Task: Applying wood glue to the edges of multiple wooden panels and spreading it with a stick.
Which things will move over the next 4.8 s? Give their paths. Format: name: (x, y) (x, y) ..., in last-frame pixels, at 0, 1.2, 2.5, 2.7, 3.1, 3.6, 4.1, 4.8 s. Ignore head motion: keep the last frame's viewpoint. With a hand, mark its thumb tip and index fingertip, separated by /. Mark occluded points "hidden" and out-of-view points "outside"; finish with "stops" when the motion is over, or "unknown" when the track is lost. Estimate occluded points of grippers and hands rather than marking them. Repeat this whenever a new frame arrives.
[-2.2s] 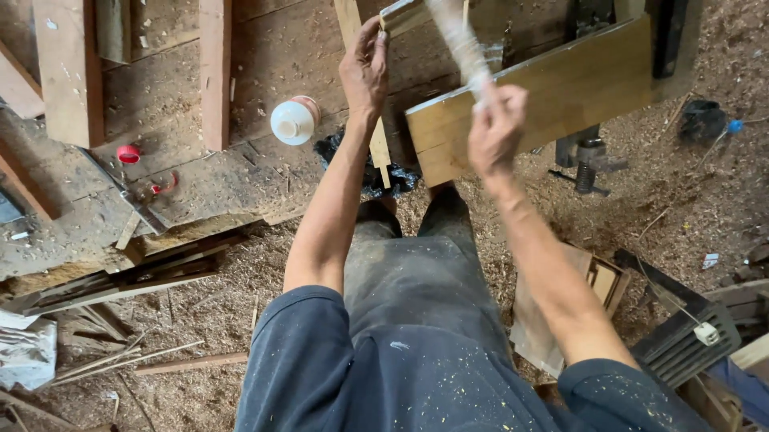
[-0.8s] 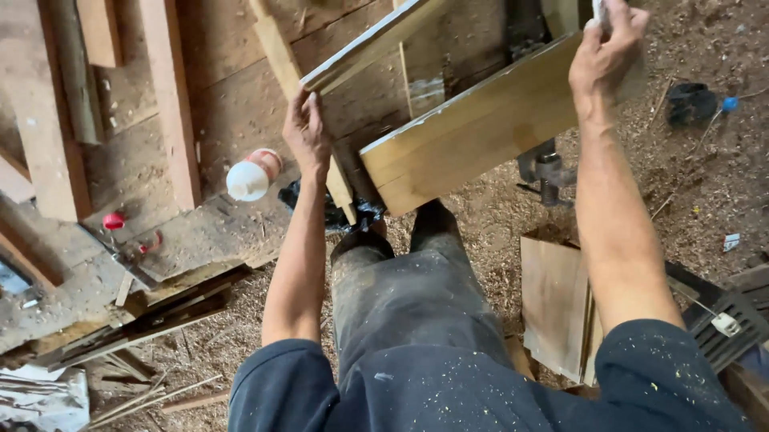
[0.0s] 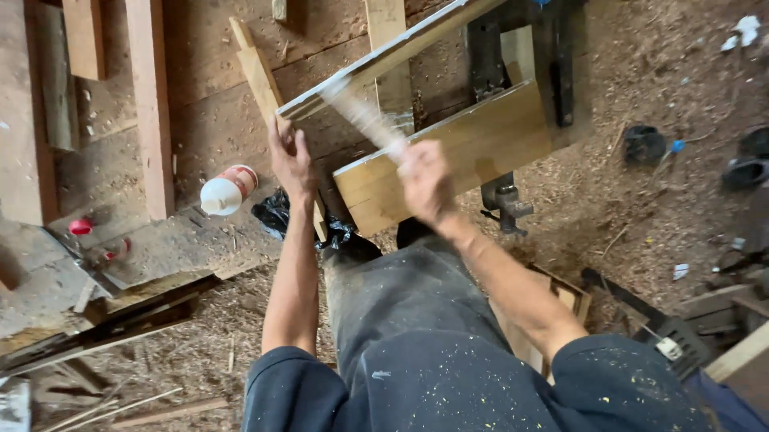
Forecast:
flat wooden glue-spreading stick: (370, 122) (226, 341) (269, 332) (275, 344) (296, 329) (324, 283) (341, 210) (492, 161)
white glue bottle with red label: (228, 190) (213, 255) (222, 322) (210, 341) (176, 340) (216, 230) (215, 195) (219, 189)
long yellowish wooden panel: (390, 52) outside outside outside outside outside outside (394, 210)
left hand: (297, 130)/(272, 115) (246, 254)/(199, 237) (252, 315)/(215, 295) (237, 321)/(208, 312) (210, 314)/(192, 311) (247, 221)/(198, 211) (250, 197)/(209, 193) (337, 177)/(334, 177)
right hand: (405, 162)/(404, 158) (271, 348)/(260, 353) (295, 333)/(296, 337) (274, 346)/(286, 346) (299, 316)/(304, 331) (380, 320)/(382, 331) (381, 270)/(367, 258) (466, 209)/(465, 193)

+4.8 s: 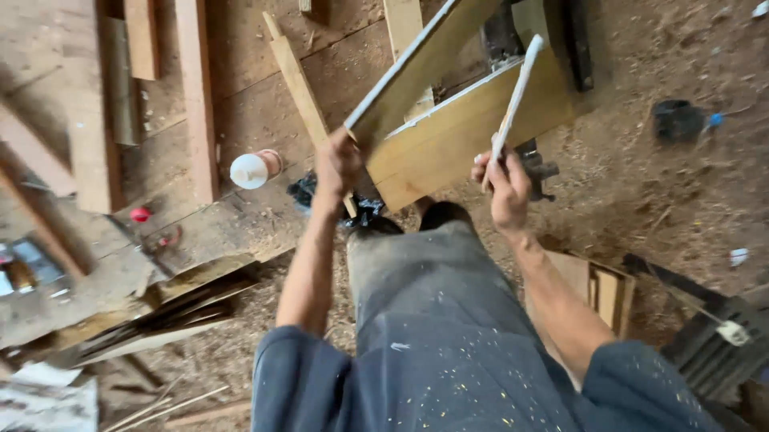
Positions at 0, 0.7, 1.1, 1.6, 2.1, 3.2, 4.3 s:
flat wooden glue-spreading stick: (513, 108) (470, 96) (501, 97) (522, 92) hidden (582, 29) (564, 49)
long yellowish wooden panel: (421, 66) (562, 115) (551, 140) (553, 111) (568, 100) (563, 81) (551, 68)
left hand: (366, 141)/(362, 141) (418, 199)/(405, 188) (412, 198)/(401, 187) (408, 198)/(399, 185) (410, 196)/(401, 183) (399, 193)/(391, 179) (394, 191)/(385, 177)
right hand: (490, 158)/(488, 144) (476, 154)/(482, 130) (538, 134)/(530, 115) (572, 98)/(562, 89) (629, 46)/(640, 25) (604, 36)/(600, 44) (600, 54)/(597, 53)

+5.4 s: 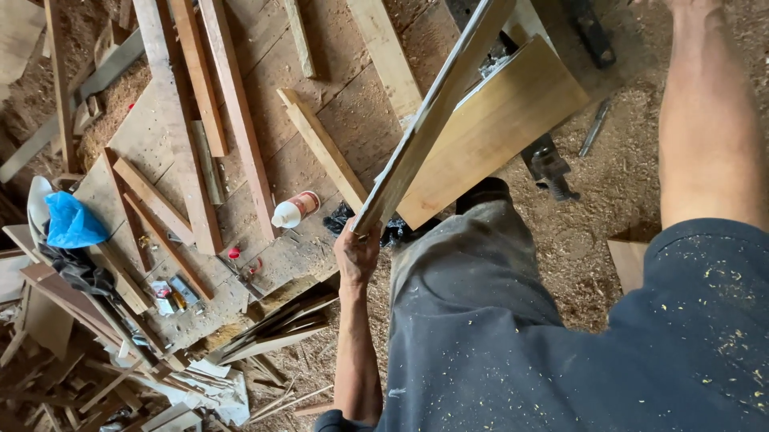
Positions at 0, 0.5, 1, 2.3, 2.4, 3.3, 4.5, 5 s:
flat wooden glue-spreading stick: hidden hidden hidden (443, 195) (469, 144) (445, 211) outside outside
long yellowish wooden panel: (433, 113) (434, 115) (426, 120) (408, 166) (403, 171) (414, 166) (424, 115) (426, 66)
left hand: (376, 222)/(370, 217) (377, 221)/(371, 215) (377, 221)/(370, 217) (390, 221)/(385, 214) (389, 218)/(385, 205) (400, 221)/(393, 207) (388, 220)/(381, 205) (358, 192)/(355, 181)

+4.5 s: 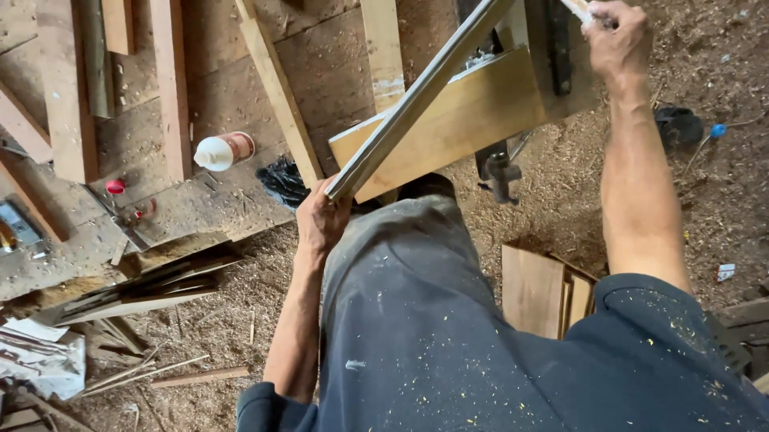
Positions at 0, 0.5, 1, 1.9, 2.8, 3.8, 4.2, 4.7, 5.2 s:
flat wooden glue-spreading stick: (577, 8) outside (599, 71) (644, 65) (224, 204) (260, 258) (261, 253) (338, 228) (387, 181)
white glue bottle with red label: (223, 150) (223, 150) (223, 150) (223, 150) (224, 180) (215, 235) (210, 211) (234, 181) hidden
long yellowish wooden panel: (425, 92) (437, 40) (411, 32) (428, 42) (428, 42) hidden hidden hidden hidden
left hand: (349, 192)/(344, 175) (316, 154)/(315, 141) (292, 71)/(297, 45) unknown
right hand: (590, 25)/(594, 9) outside (587, 96)/(579, 97) (645, 56)/(639, 49) (257, 209)/(237, 189) (262, 269)/(265, 272) (285, 275)/(292, 278) (370, 258)/(369, 256) (415, 213)/(408, 197)

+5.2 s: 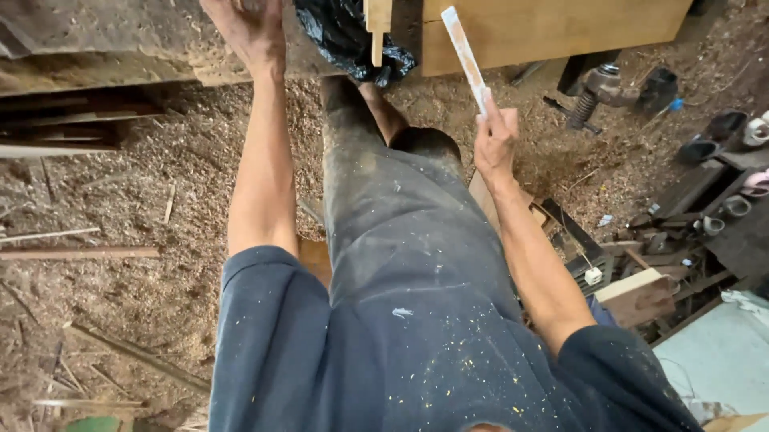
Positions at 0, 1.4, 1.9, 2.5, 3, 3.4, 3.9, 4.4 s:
flat wooden glue-spreading stick: (466, 60) (508, 42) (552, 46) (510, 66) (496, 74) (510, 83) (481, 62) (429, 85)
right hand: (485, 117)/(490, 93) (548, 65)/(549, 58) (580, 64)/(578, 56) (522, 105)/(529, 90) (494, 126)/(500, 115) (493, 130)/(505, 119) (472, 105)/(470, 108) (416, 131)/(426, 120)

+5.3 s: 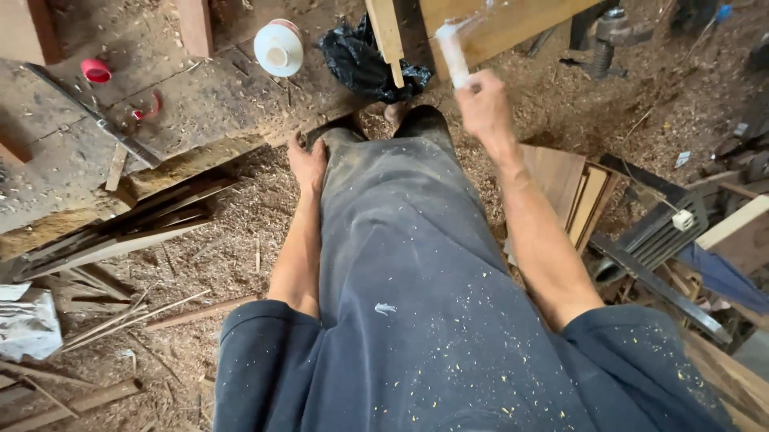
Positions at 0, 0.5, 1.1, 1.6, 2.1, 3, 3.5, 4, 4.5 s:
flat wooden glue-spreading stick: (454, 56) (443, 75) (344, 65) (362, 69) (384, 123) (425, 123) (474, 78) (477, 70) (445, 73)
white glue bottle with red label: (279, 47) (279, 47) (278, 43) (300, 46) (307, 79) (348, 109) (273, 73) (288, 85) (290, 91)
left hand: (318, 139)/(299, 130) (319, 138)/(297, 128) (306, 49)/(253, 30) (324, 57)/(282, 20) (330, 94)/(302, 56) (369, 121)/(346, 83) (292, 89)/(253, 54) (304, 101)/(265, 67) (312, 103)/(272, 76)
right hand: (460, 92)/(460, 89) (442, 122)/(448, 110) (396, 113)/(389, 85) (413, 112)/(404, 98) (416, 162)/(418, 149) (455, 117)/(450, 126) (510, 118)/(510, 119) (495, 114)/(499, 119) (455, 124)/(458, 104)

